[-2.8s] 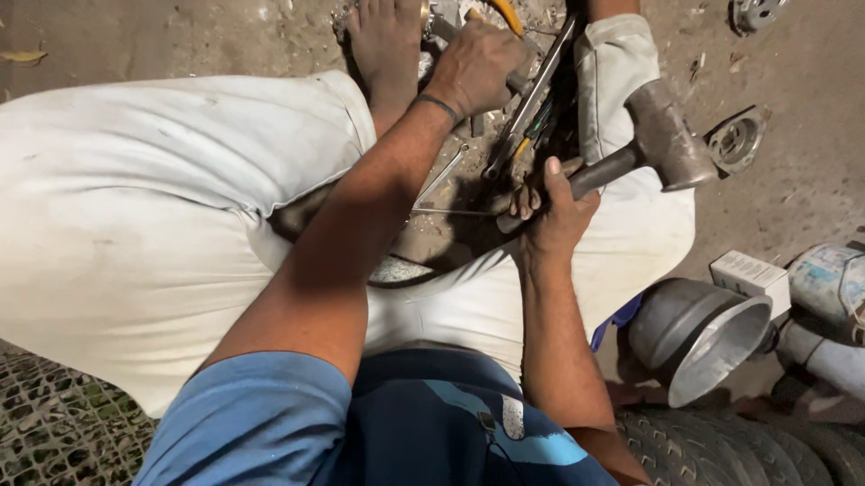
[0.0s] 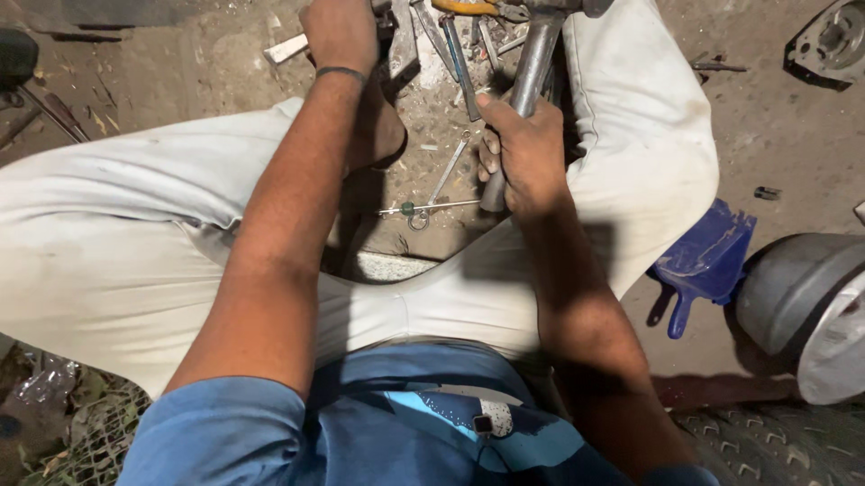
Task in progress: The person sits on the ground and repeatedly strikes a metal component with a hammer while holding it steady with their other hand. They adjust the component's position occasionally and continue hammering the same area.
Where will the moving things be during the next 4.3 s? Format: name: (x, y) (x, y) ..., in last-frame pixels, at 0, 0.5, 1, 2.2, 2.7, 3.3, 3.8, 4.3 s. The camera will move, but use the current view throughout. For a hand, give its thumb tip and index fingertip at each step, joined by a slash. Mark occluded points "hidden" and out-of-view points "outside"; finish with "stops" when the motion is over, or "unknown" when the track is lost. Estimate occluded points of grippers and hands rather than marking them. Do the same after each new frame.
steel-handled sledge hammer: (532, 68) (527, 67) (530, 57) (623, 37) (493, 66) (610, 118) (572, 83) (571, 82)
flat steel chisel bar: (324, 32) hidden hidden (436, 20) (439, 16) (433, 15) (438, 47) (433, 34)
right hand: (483, 97)/(501, 114) (476, 100)/(493, 115) (482, 99)/(499, 117) (551, 86)/(566, 108) (460, 103)/(481, 117) (505, 113)/(522, 132) (520, 122)/(535, 144) (513, 123)/(525, 143)

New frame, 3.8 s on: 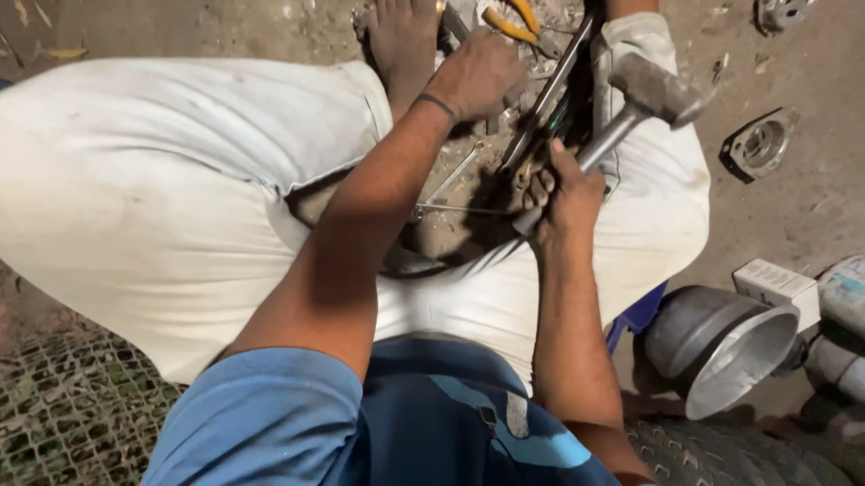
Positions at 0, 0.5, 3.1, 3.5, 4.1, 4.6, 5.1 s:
steel-handled sledge hammer: (615, 131) (616, 130) (594, 106) (608, 101) (627, 109) (625, 104) (595, 99)
flat steel chisel bar: (480, 57) (486, 45) (378, 6) (443, 3) (485, 57) (490, 36) (497, 24)
left hand: (506, 84)/(506, 81) (512, 60)/(514, 61) (431, 1)/outside (484, 3)/(476, 0) (521, 74)/(521, 72) (525, 44)/(526, 38) (531, 21)/outside
right hand: (559, 151)/(567, 174) (554, 151)/(560, 171) (544, 115)/(554, 138) (553, 119)/(561, 142) (576, 112)/(582, 135) (560, 120)/(571, 141) (537, 122)/(546, 128)

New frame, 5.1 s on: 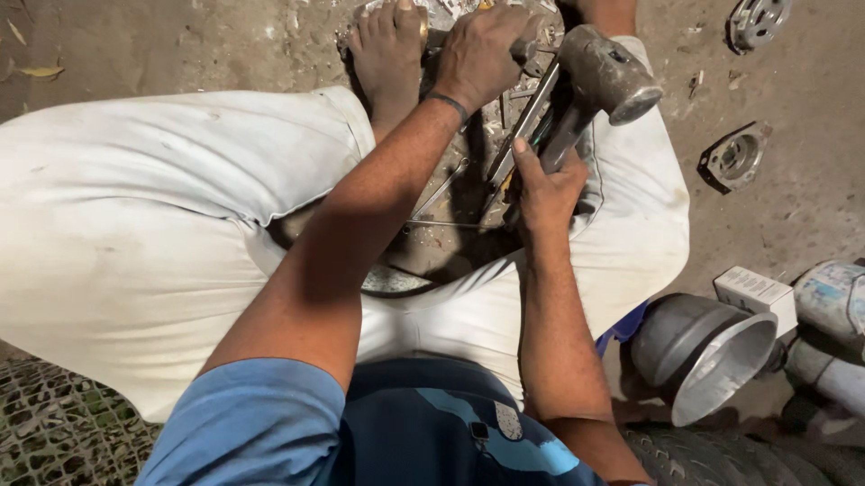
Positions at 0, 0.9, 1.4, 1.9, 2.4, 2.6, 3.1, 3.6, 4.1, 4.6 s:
steel-handled sledge hammer: (576, 119) (552, 119) (797, 246) (772, 225) (565, 115) (775, 176) (565, 107) (585, 111) (624, 125) (607, 117)
flat steel chisel bar: (480, 45) (476, 50) (478, 51) (473, 50) (475, 37) (477, 35) (472, 52) (476, 82) (364, 9) (375, 18)
left hand: (512, 42)/(525, 19) (523, 40)/(515, 42) (509, 47)/(514, 41) (510, 57)/(520, 41) (513, 40)/(516, 33) (518, 28)/(518, 19) (503, 64)/(512, 50) (505, 91)/(512, 85) (416, 37)/outside (418, 7)/(416, 1)
right hand: (520, 141)/(529, 147) (504, 149)/(511, 156) (830, 216)/(822, 204) (687, 196)/(676, 203) (516, 145)/(518, 158) (684, 140)/(665, 160) (516, 129)/(519, 138) (531, 129)/(536, 145) (573, 130)/(576, 150) (558, 120)/(558, 141)

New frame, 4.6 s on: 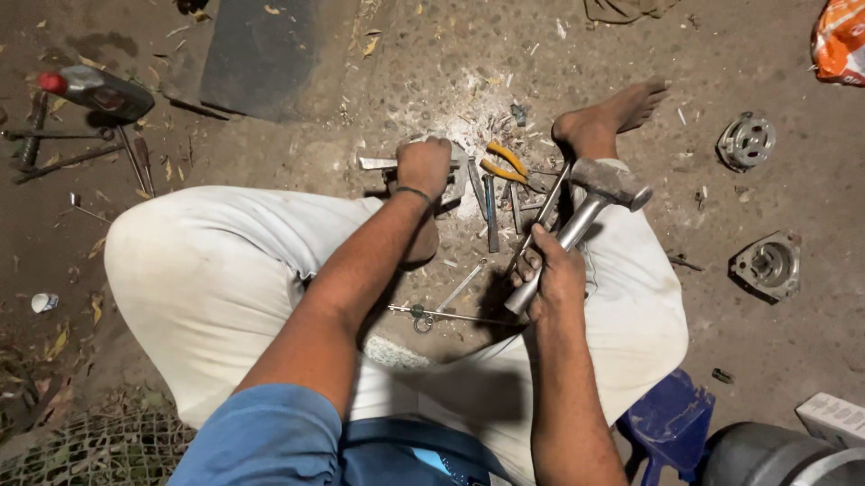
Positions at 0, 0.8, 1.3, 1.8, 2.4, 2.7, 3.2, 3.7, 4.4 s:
steel-handled sledge hammer: (578, 224) (567, 220) (561, 219) (557, 220) (601, 236) (588, 228) (582, 224) hidden hidden
flat steel chisel bar: (408, 163) (407, 161) (413, 157) (442, 145) (484, 185) (483, 180) (483, 169) stops
left hand: (440, 155)/(439, 151) (440, 153)/(439, 147) (444, 157)/(445, 146) (484, 156)/(473, 140) (514, 193)/(523, 194) (517, 185)/(511, 188) (519, 163)/(510, 172) (507, 166)/(499, 167) (506, 171)/(501, 166)
right hand: (537, 227)/(540, 244) (527, 226)/(530, 239) (527, 224)/(527, 238) (522, 224)/(524, 240) (577, 225)/(576, 248) (558, 225)/(559, 243) (529, 229)/(536, 245) (709, 242)/(743, 243) (769, 278)/(766, 267)

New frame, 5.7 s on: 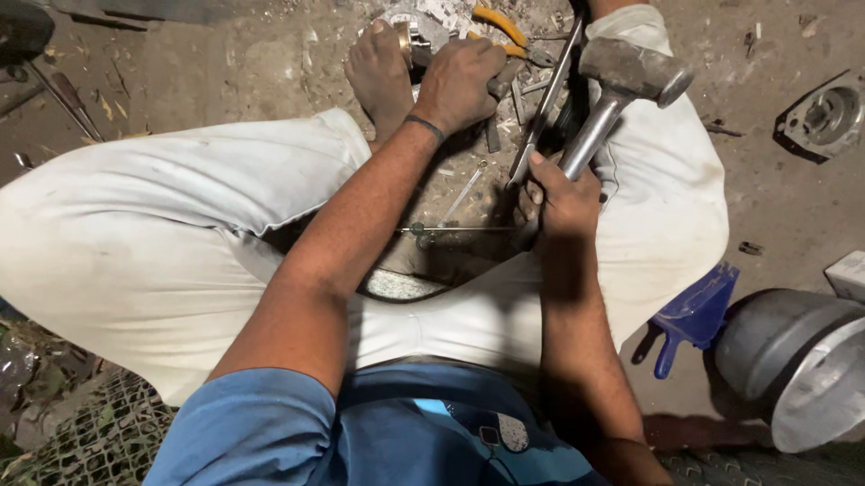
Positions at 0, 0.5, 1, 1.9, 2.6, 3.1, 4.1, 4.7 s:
steel-handled sledge hammer: (592, 135) (583, 127) (569, 119) (561, 126) (559, 126) (537, 120) (606, 129) (586, 122)
flat steel chisel bar: (459, 72) (422, 30) (378, 48) (376, 64) (376, 58) (377, 58) (469, 55) (472, 52)
left hand: (493, 84)/(491, 72) (476, 42)/(468, 20) (416, 26)/(411, 17) (412, 42)/(412, 19) (413, 36)/(414, 20) (428, 49)/(421, 28) (517, 58)/(510, 56) (508, 57)/(514, 50)
right hand: (535, 156)/(548, 177) (528, 156)/(541, 175) (519, 146)/(533, 162) (514, 152)/(534, 166) (513, 152)/(530, 166) (495, 149)/(508, 164) (578, 139)/(560, 166) (555, 140)/(544, 164)

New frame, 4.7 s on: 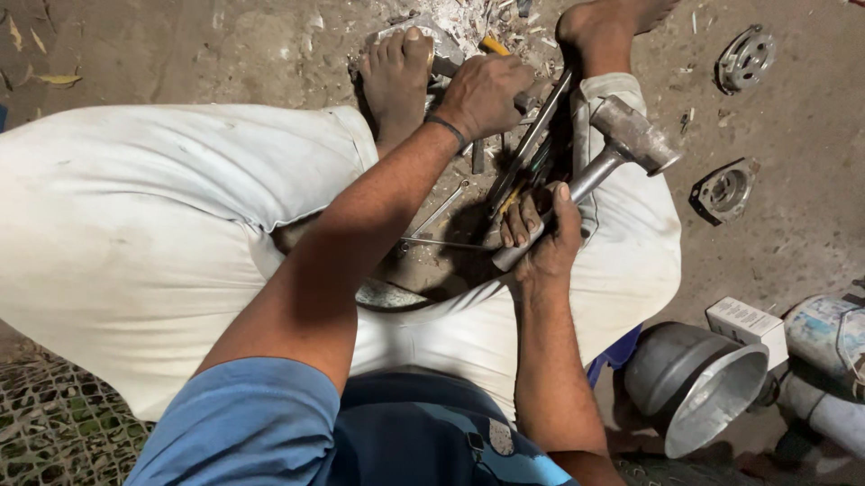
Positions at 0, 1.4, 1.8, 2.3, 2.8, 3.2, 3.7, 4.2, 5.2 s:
steel-handled sledge hammer: (595, 175) (554, 173) (805, 269) (582, 193) (572, 179) (568, 190) (569, 181) (557, 177) (553, 177)
flat steel chisel bar: (480, 82) (469, 75) (474, 76) (466, 87) (470, 113) (387, 39) (380, 44) (386, 53) (391, 51)
left hand: (511, 95)/(519, 90) (521, 72)/(515, 63) (506, 77)/(515, 62) (508, 96)/(499, 96) (497, 133)/(499, 127) (440, 39)/(436, 24) (428, 44)/(422, 36) (428, 41)/(427, 28) (438, 48)/(432, 25)
right hand: (566, 186)/(549, 204) (504, 183)/(507, 197) outside/(818, 303) (532, 203)/(536, 226) (524, 190)/(529, 207) (529, 196)/(529, 215) (532, 185)/(535, 204) (520, 184)/(522, 199) (518, 185)/(523, 199)

